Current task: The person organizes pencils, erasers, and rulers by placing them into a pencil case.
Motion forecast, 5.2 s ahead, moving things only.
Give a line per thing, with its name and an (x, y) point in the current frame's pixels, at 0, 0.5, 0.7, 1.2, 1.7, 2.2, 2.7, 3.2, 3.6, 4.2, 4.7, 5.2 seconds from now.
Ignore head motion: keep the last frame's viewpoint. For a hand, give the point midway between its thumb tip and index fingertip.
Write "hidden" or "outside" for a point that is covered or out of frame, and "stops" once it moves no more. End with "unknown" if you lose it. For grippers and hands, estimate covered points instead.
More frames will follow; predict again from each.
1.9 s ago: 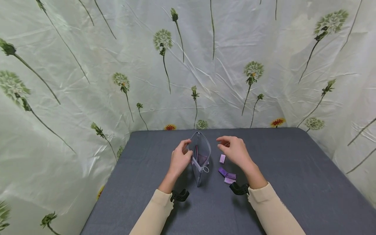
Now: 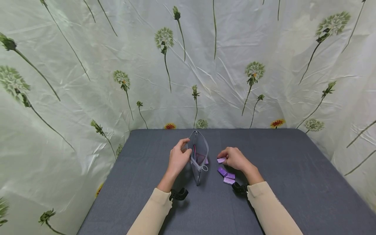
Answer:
pale lilac eraser: (222, 160) (222, 160) (223, 158) (222, 155) (221, 150) (219, 147) (209, 148) (202, 153) (201, 155) hidden hidden hidden
right hand: (220, 161) (221, 161) (221, 160) (221, 157) (220, 151) (217, 149) (208, 151) (201, 154) (198, 157) (203, 150) (217, 151) (218, 161)

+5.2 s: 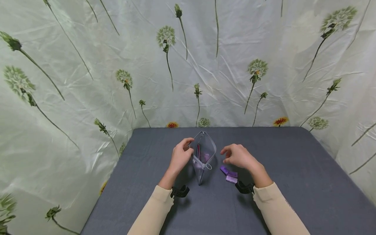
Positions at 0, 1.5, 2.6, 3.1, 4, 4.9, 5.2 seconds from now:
dark purple eraser: (225, 170) (224, 165) (224, 155) (215, 150) (202, 153) (200, 161) (200, 161)
right hand: (221, 159) (223, 167) (223, 157) (214, 152) (200, 154) (206, 144) (215, 144)

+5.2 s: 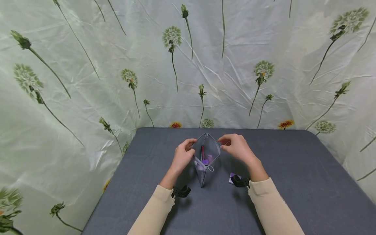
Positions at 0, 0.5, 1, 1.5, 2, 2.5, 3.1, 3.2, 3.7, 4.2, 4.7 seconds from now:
light purple eraser: (210, 158) (210, 158) (210, 158) (212, 159) (217, 159) (219, 160) (222, 158) (223, 157) (227, 150) (225, 145) (215, 143)
right hand: (218, 145) (218, 152) (212, 158) (211, 161) (215, 161) (216, 162) (220, 159) (220, 158) (225, 152) (223, 147) (212, 146)

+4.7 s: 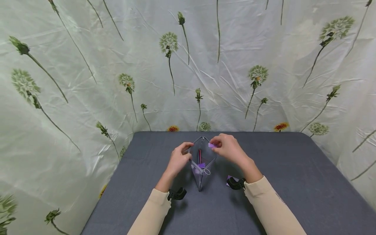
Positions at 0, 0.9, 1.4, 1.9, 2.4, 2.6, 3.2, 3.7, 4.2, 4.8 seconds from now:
light purple eraser: (212, 146) (201, 152) (199, 153) (199, 162) stops
right hand: (209, 148) (199, 154) (197, 154) (199, 150) (207, 151) (211, 155) (223, 168) (230, 178) stops

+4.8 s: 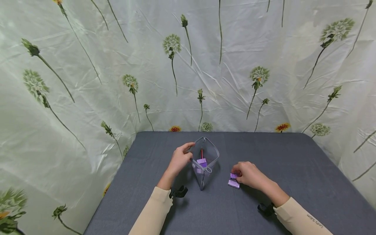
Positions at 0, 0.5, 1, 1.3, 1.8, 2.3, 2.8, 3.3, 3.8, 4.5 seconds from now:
medium purple eraser: (234, 176) (234, 176) (234, 175) (234, 175) (230, 171) (226, 164) (222, 158) (214, 152) (205, 148) (203, 149)
right hand: (234, 178) (234, 178) (234, 178) (233, 177) (230, 173) (226, 166) (222, 161) (214, 153) (206, 150) (202, 150)

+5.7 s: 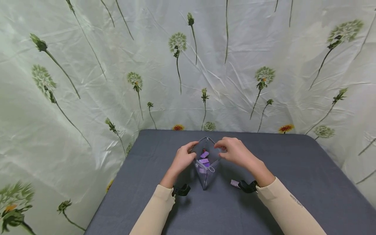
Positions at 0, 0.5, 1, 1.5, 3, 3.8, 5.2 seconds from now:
pale lilac eraser: (235, 183) (235, 183) (235, 183) (237, 184) (235, 179) (232, 168) (215, 150)
right hand: (215, 153) (225, 164) (233, 182) (236, 185) (232, 181) (229, 171) (211, 151)

